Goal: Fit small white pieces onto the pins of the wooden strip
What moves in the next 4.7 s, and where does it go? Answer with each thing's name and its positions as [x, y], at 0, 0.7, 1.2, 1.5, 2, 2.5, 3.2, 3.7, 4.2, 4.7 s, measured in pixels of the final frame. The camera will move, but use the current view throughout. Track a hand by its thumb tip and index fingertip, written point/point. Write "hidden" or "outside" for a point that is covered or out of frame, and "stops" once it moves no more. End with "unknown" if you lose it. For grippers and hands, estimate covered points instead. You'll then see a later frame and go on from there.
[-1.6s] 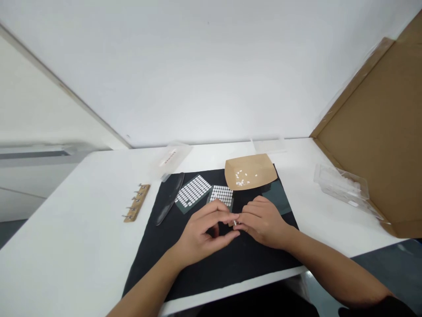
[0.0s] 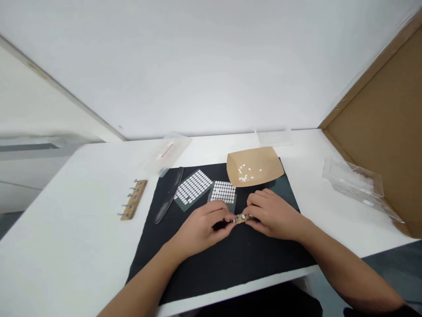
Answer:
small white piece: [243, 217] [243, 217] [243, 217] [243, 216] [243, 213] [251, 206] [246, 209] [244, 212] [243, 209] [244, 205]
left hand: [232, 221]/[237, 221] [233, 220]/[238, 219] [233, 223]/[236, 220] [233, 226]/[236, 219] [235, 223]/[238, 219] [231, 214]/[239, 209] [241, 212]/[252, 209] [240, 212]/[245, 212] [240, 208]/[241, 213] [237, 206]/[245, 204]
right hand: [247, 220]/[246, 217] [247, 221]/[245, 218] [246, 224]/[243, 218] [242, 220]/[243, 216] [244, 216]/[244, 217] [249, 208]/[249, 210] [246, 212]/[246, 211] [246, 213]/[247, 215] [244, 215]/[245, 212] [247, 209]/[245, 213]

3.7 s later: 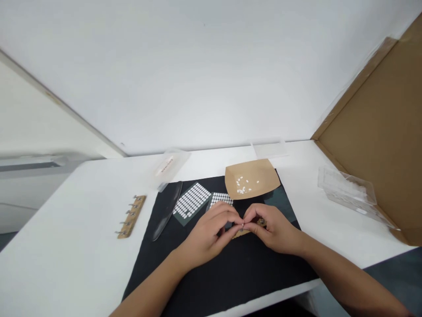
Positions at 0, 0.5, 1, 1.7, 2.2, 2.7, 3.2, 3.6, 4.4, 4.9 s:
left hand: [239, 225]/[244, 224] [238, 221]/[240, 226] [236, 219]/[243, 217] [235, 222]/[240, 221] [235, 231]/[229, 237] [239, 230]/[238, 234] [239, 228]/[240, 231] [240, 234]/[241, 235] [238, 226]/[245, 224] [238, 227]/[246, 227]
right hand: [244, 226]/[245, 228] [243, 228]/[243, 225] [245, 222]/[244, 226] [242, 224]/[243, 226] [240, 234]/[241, 237] [244, 230]/[245, 242] [246, 229]/[244, 237] [244, 235]/[244, 236] [249, 225]/[244, 226] [248, 223]/[247, 224]

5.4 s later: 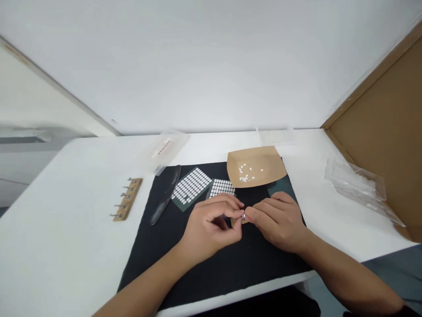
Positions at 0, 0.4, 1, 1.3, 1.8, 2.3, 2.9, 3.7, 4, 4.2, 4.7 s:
small white piece: [243, 216] [242, 218] [242, 215] [242, 215] [242, 214] [242, 213] [243, 214] [246, 210] [249, 209] [253, 204] [256, 194]
left hand: [240, 218]/[242, 222] [242, 216]/[242, 223] [240, 218]/[242, 218] [238, 215]/[240, 219] [239, 217]/[238, 218] [242, 215]/[244, 212] [244, 214]/[244, 213] [243, 215]/[244, 211] [243, 214]/[244, 212] [239, 209]/[242, 210] [229, 187]/[232, 186]
right hand: [249, 213]/[249, 216] [248, 214]/[247, 217] [248, 216]/[247, 215] [245, 217]/[243, 214] [245, 216]/[244, 215] [246, 213]/[245, 213] [247, 215]/[245, 214] [251, 210]/[246, 208] [247, 212]/[244, 208] [250, 206]/[247, 203] [257, 194]/[252, 192]

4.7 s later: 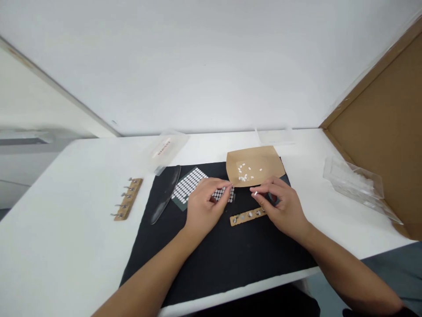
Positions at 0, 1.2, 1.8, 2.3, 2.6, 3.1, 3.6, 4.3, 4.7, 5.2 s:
small white piece: [255, 193] [245, 218] [242, 216] [242, 216] [242, 216] hidden hidden hidden hidden hidden
small white piece: [251, 214] [251, 214] [251, 214] [251, 214] [251, 210] [254, 202] [250, 206] [244, 212] [245, 213] [250, 217]
left hand: [229, 186]/[231, 185] [241, 226]/[241, 215] [239, 223]/[239, 217] [239, 222]/[238, 218] [239, 221]/[240, 214] [236, 212]/[244, 204] [244, 220]/[254, 214] [243, 212]/[244, 208] [243, 213]/[243, 214] [243, 212]/[245, 212]
right hand: [256, 193]/[251, 191] [244, 218]/[244, 218] [245, 219]/[245, 216] [247, 218]/[247, 216] [246, 214]/[248, 213] [252, 204]/[246, 204] [243, 229]/[248, 225] [245, 216]/[244, 212] [245, 218]/[245, 214] [245, 225]/[247, 223]

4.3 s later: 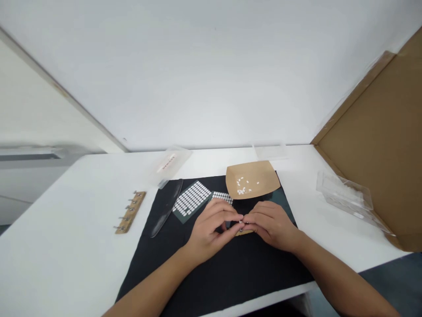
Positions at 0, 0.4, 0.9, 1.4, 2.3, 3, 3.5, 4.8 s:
left hand: [241, 223]/[243, 219] [241, 224]/[242, 224] [241, 222]/[243, 223] [240, 226]/[242, 227] [238, 231]/[240, 235] [237, 231]/[242, 232] [236, 230]/[241, 232] [237, 225]/[239, 229]
right hand: [243, 227]/[243, 223] [244, 229]/[243, 225] [243, 235]/[245, 234] [247, 227]/[243, 240] [245, 228]/[241, 230] stops

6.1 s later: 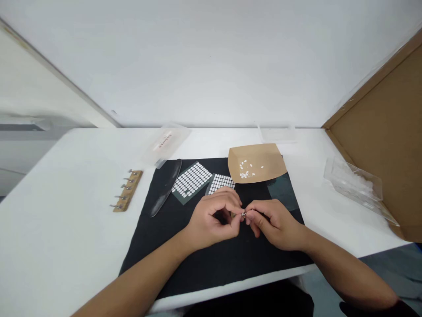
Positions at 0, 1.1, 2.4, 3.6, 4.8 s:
left hand: [242, 214]/[243, 218] [242, 217]/[242, 222] [246, 220]/[243, 215] [244, 211]/[247, 211] [241, 209]/[249, 206]
right hand: [247, 213]/[249, 228] [247, 213]/[251, 231] [249, 213]/[248, 214] [248, 212]/[247, 210] [248, 208]/[248, 210]

